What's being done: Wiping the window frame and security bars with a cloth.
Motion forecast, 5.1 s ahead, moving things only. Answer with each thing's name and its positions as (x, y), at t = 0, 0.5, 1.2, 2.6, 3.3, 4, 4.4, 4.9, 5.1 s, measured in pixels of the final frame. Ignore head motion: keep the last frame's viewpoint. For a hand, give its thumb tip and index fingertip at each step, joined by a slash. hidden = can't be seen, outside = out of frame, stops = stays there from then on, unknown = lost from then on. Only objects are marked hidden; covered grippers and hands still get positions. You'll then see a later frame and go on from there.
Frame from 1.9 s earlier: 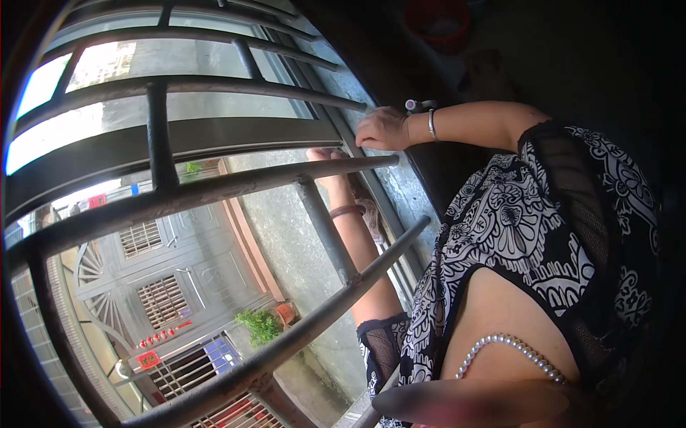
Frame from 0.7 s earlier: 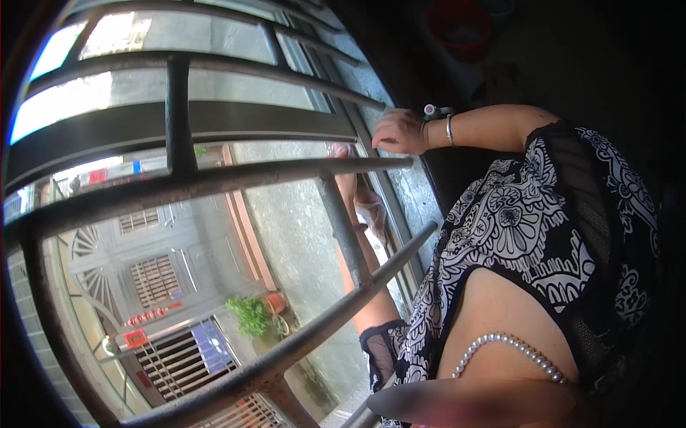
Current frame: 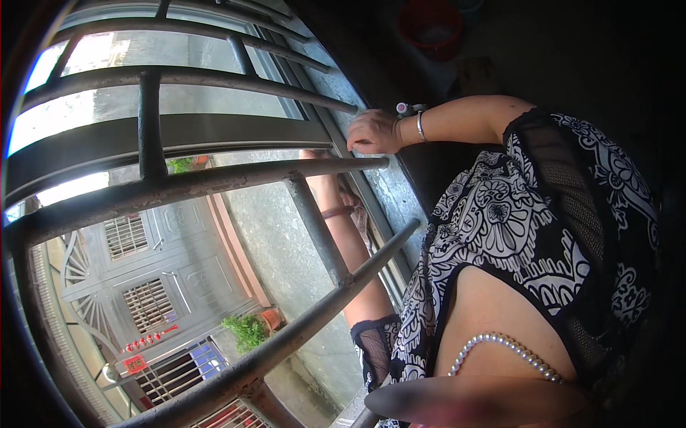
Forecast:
grey and pink cloth: (353, 203) (355, 212) (352, 206) (355, 249) (323, 157) (360, 247) (344, 262) (379, 300) (352, 265)
left hand: (324, 151)/(315, 152) (324, 157)/(322, 156) (328, 168)/(325, 164) (341, 199)/(341, 196) (319, 158)/(315, 151) (336, 195)/(334, 192) (374, 277)/(374, 273) (384, 284)/(380, 267) (375, 283)/(379, 271)
right hand: (358, 146)/(356, 146) (357, 148)/(356, 148) (353, 147)/(352, 148) (353, 144)/(353, 145) (352, 146)/(353, 146) (351, 152)/(352, 152) (349, 158)/(350, 160) (357, 160)/(356, 162) (366, 161)/(363, 163)

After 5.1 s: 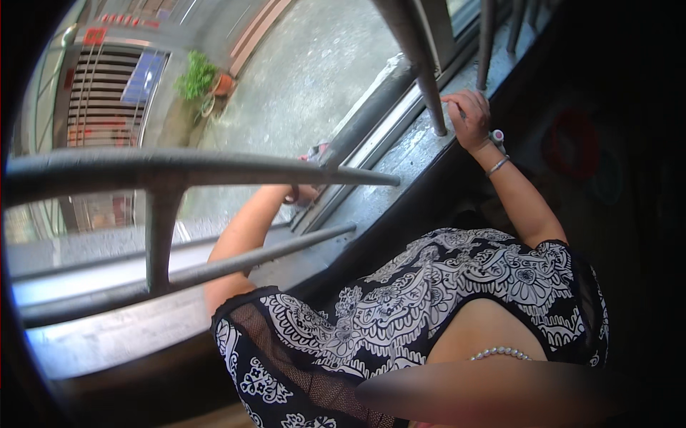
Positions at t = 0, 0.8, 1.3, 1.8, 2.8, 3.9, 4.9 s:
grey and pink cloth: (317, 155) (371, 105) (356, 128) (382, 122) (355, 125) (375, 121) (351, 119)
left hand: (310, 190)/(321, 183) (324, 114)/(324, 106) (351, 174)/(351, 161) (352, 178)/(350, 167) (350, 177)/(350, 168) (357, 184)/(355, 180) (360, 184)/(357, 183)
right hand: (451, 100)/(446, 99) (415, 80)/(406, 70) (359, 143)/(329, 127) (395, 129)/(370, 125) (358, 121)/(355, 120) (371, 129)/(360, 122) (354, 125)/(340, 122)

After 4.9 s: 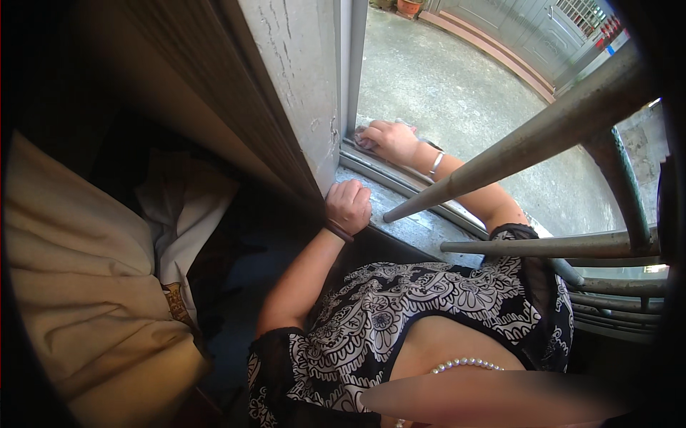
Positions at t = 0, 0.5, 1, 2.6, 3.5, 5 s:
grey and pink cloth: (367, 140) (381, 159) (406, 135) (407, 151) (411, 103) (381, 145)
left hand: (367, 198)/(366, 197) (369, 200)/(369, 197) (365, 198)/(366, 195) (370, 185)/(370, 181) (403, 105)/(379, 68) (376, 152)/(379, 133)
right hand: (372, 144)/(361, 137) (387, 155)/(377, 155) (371, 148)/(361, 146) (395, 150)/(400, 146) (407, 84)/(402, 86) (400, 151)/(395, 142)

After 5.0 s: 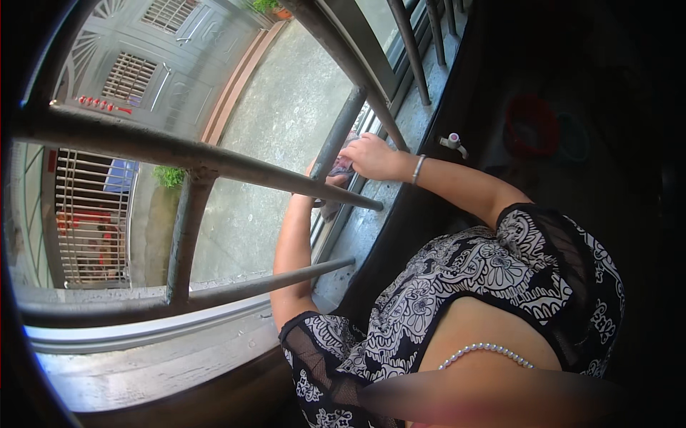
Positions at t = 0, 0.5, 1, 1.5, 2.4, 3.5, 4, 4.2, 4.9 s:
grey and pink cloth: (341, 168) (309, 194) (331, 169) (348, 181) (358, 179) (357, 172) (355, 179) (359, 178) (350, 174)
left hand: (342, 174)/(337, 156) (298, 144)/(296, 143) (333, 106)/(335, 108) (361, 119)/(350, 111) (369, 106)/(364, 109) (366, 108)/(361, 107) (364, 115)/(362, 109) (367, 115)/(366, 112) (359, 117)/(359, 115)
right hand: (356, 164)/(348, 159) (399, 143)/(388, 140) (388, 101)/(384, 101) (390, 114)/(388, 114) (402, 115)/(399, 117) (401, 114)/(399, 116) (397, 116)/(395, 118) (401, 117)/(398, 119) (394, 109)/(391, 111)

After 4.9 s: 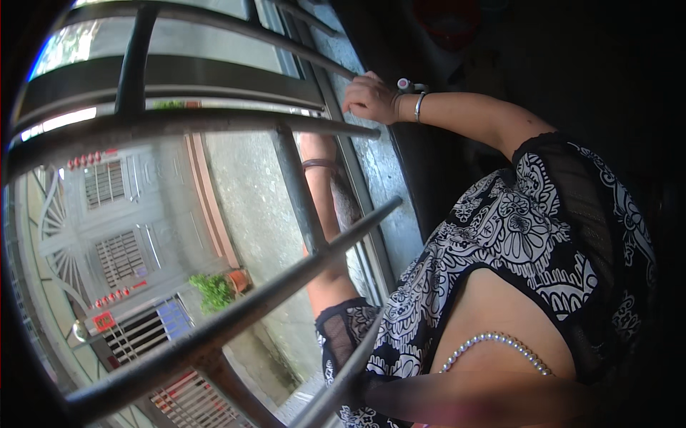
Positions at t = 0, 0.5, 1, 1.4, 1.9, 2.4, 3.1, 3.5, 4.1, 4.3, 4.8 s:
grey and pink cloth: (343, 199) (350, 227) (342, 222) (341, 233) (311, 221) (310, 191) (310, 191) (358, 134) (356, 121) (356, 119) (350, 124)
left hand: (322, 135)/(320, 131) (341, 189)/(342, 187) (335, 194)/(338, 195) (358, 235)/(359, 232) (345, 215)/(343, 209) (280, 194)/(273, 189) (341, 184)/(326, 176) (332, 193)/(323, 186) (338, 182)/(329, 175) stops
right hand: (347, 111)/(346, 115) (351, 115)/(350, 120) (346, 114)/(345, 119) (347, 113)/(346, 117) (378, 149)/(380, 148) (342, 179)/(336, 173) (396, 113)/(378, 105) (395, 114)/(378, 115) (393, 104)/(389, 101) (389, 104)/(386, 100) (377, 118)/(370, 119)

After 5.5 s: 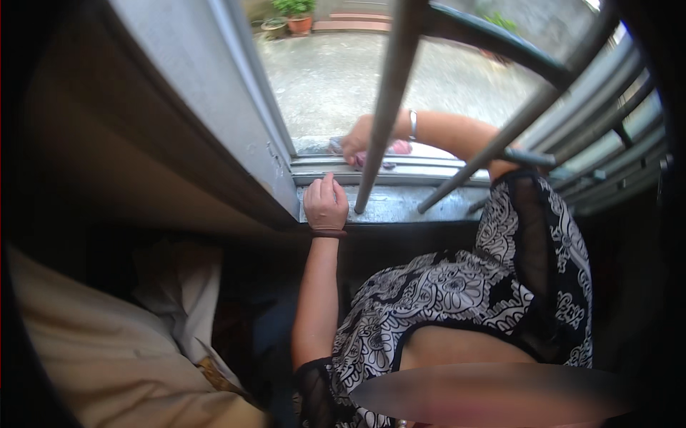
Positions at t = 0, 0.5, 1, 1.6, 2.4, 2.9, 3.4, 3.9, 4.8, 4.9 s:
grey and pink cloth: (364, 153) (360, 140) (370, 137) (322, 172) (309, 153) (298, 163) (291, 167) (301, 165) (304, 158) (298, 163)
left hand: (333, 179)/(333, 169) (332, 169)/(332, 160) (344, 173)/(345, 162) (328, 198)/(325, 187) (330, 198)/(323, 188) (327, 201)/(320, 190) (326, 198)/(320, 190) (325, 203)/(316, 192) stops
right hand: (375, 162)/(351, 155) (380, 153)/(363, 150) (389, 157)/(375, 152) (329, 176)/(315, 175) (317, 180)/(316, 172) (300, 175)/(301, 172) (294, 175)/(295, 171) (310, 178)/(308, 173) (318, 179)/(310, 176) (320, 182)/(310, 180)

